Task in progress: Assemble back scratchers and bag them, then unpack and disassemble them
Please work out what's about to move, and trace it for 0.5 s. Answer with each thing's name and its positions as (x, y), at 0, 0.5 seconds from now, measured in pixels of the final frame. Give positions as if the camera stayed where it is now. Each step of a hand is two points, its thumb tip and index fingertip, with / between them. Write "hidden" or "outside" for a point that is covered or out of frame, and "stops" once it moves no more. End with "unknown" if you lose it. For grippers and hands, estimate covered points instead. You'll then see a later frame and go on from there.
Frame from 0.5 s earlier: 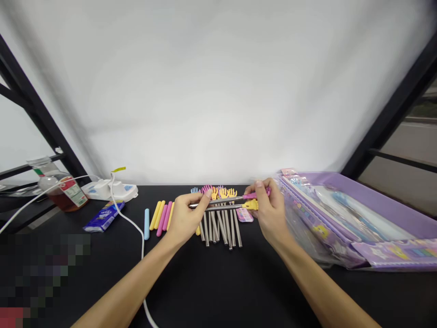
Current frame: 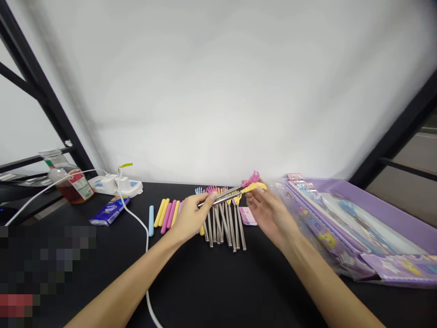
pair of telescopic back scratchers with pink and yellow claws: (232, 193) (237, 213)
left hand: (219, 196)/(214, 213) (209, 201)/(205, 214)
right hand: (254, 188)/(255, 185) (218, 194)/(229, 198)

